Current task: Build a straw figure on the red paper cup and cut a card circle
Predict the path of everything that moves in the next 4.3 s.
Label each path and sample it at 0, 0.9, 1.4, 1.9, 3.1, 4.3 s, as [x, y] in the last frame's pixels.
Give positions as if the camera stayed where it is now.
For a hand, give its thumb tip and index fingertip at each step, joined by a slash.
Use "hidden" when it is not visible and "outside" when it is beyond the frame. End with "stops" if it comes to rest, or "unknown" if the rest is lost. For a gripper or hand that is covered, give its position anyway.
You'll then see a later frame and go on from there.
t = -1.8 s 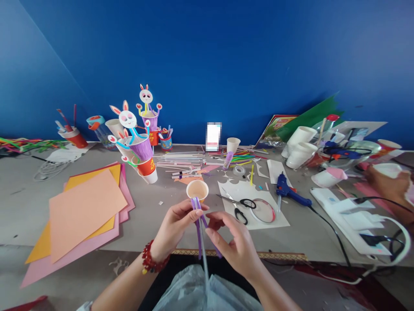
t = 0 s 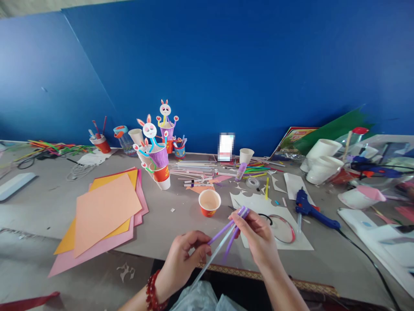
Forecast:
left hand: [210, 244]/[211, 247] [216, 239]/[219, 234] [213, 233]/[222, 232] [209, 231]/[219, 228] [212, 225]/[214, 229] [219, 231]/[216, 233]
right hand: [234, 214]/[230, 218] [237, 211]/[233, 214] [238, 214]/[235, 216] [224, 225]/[223, 225] [222, 226]/[223, 224] [220, 233]/[220, 228]

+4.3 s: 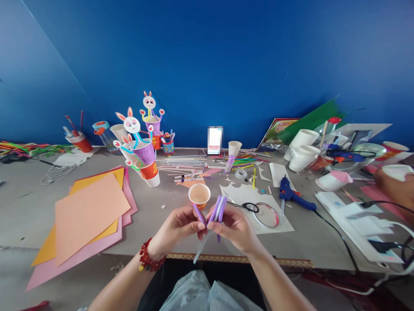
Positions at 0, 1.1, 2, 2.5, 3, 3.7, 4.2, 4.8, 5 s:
purple and pale blue straw figure: [214, 221] [218, 227] [219, 227] [220, 222] [220, 207] [221, 209] [220, 209] [219, 213] [219, 214]
left hand: [207, 224]/[205, 226] [212, 224]/[206, 229] [214, 229]/[206, 228] [212, 219]/[206, 222] [210, 209]/[211, 208] [206, 207]/[210, 207] [209, 207]/[208, 210] stops
right hand: [209, 226]/[208, 220] [212, 234]/[209, 219] [215, 240]/[213, 224] [217, 225]/[209, 214] [215, 208]/[217, 205] [215, 210]/[215, 209] [216, 211]/[215, 208] [214, 213]/[214, 213] [214, 213]/[213, 215]

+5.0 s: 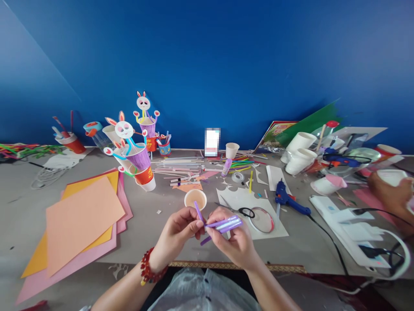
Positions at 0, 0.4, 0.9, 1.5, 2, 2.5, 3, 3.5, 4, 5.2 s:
left hand: [203, 220]/[201, 224] [202, 220]/[202, 226] [198, 218]/[199, 222] [198, 221]/[202, 226] [201, 222]/[203, 229] [205, 225]/[202, 233] [207, 230]/[202, 237] [209, 237]/[205, 243] [200, 227]/[202, 233] [202, 223]/[202, 230]
right hand: [209, 227]/[209, 228] [209, 228]/[207, 230] [206, 230]/[204, 234] [207, 230]/[206, 234] [208, 229]/[206, 230] [209, 231]/[210, 234] [210, 234]/[210, 233] [213, 236]/[212, 234] [211, 230]/[206, 220] [212, 225]/[211, 224]

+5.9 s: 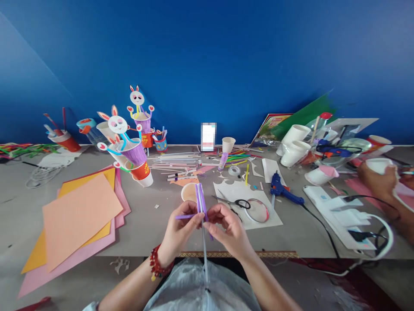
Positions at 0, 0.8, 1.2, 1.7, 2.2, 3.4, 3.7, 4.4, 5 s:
left hand: [204, 213]/[202, 215] [200, 204]/[201, 205] [201, 203]/[203, 203] [205, 206]/[206, 209] [206, 207]/[207, 211] [212, 209]/[210, 216] [211, 208]/[210, 214] [213, 212]/[213, 217] [208, 209]/[208, 211]
right hand: [204, 220]/[207, 218] [207, 220]/[207, 223] [211, 220]/[208, 216] [212, 218]/[212, 216] [212, 219]/[210, 218] [214, 224]/[212, 220] [215, 221]/[214, 219] [214, 218]/[219, 215] [212, 215]/[207, 214]

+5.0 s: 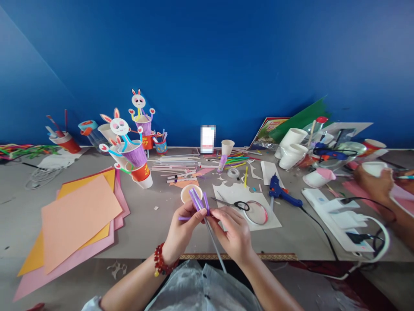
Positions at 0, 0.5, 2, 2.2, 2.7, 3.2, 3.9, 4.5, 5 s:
purple and pale blue straw figure: [202, 213] [201, 212] [202, 212] [203, 210] [203, 210] [204, 208] [200, 215] [207, 225] [207, 226]
left hand: [207, 209]/[207, 212] [202, 207]/[204, 206] [205, 206]/[204, 200] [204, 203]/[204, 200] [205, 204]/[205, 200] [207, 206]/[209, 197] [205, 216]/[206, 197] [200, 225]/[200, 222] [201, 229]/[199, 224]
right hand: [211, 216]/[206, 215] [211, 214]/[203, 211] [212, 216]/[208, 219] [212, 214]/[208, 216] [213, 214]/[209, 214] [212, 209]/[210, 208] [209, 213]/[209, 214] [216, 225]/[211, 218] [209, 227]/[204, 226]

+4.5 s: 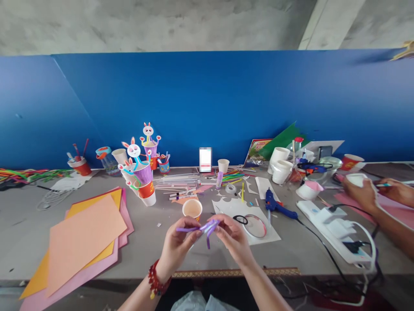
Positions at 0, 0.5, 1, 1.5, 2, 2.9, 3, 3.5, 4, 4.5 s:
purple and pale blue straw figure: [206, 229] [205, 229] [207, 222] [203, 221] [202, 221] [202, 218] [200, 218] [173, 218] [173, 208] [173, 214]
red paper cup: [192, 210] [192, 210] [192, 210] [192, 210] [192, 210] [192, 210] [192, 210] [192, 210] [192, 209] [187, 226]
left hand: [200, 229]/[200, 228] [201, 233]/[199, 229] [195, 228]/[196, 225] [191, 223]/[192, 223] [189, 220]/[193, 223] [196, 219]/[196, 218] [200, 225]/[197, 219] [175, 219]/[175, 220] [175, 211]/[169, 206] [192, 244]/[189, 218]
right hand: [212, 226]/[209, 222] [207, 229]/[203, 229] [210, 220]/[205, 222] [197, 223]/[197, 224] [197, 227]/[197, 224] [199, 219]/[197, 220] [198, 218]/[199, 221] [208, 215]/[208, 219] [199, 218]/[196, 222] [197, 234]/[192, 224]

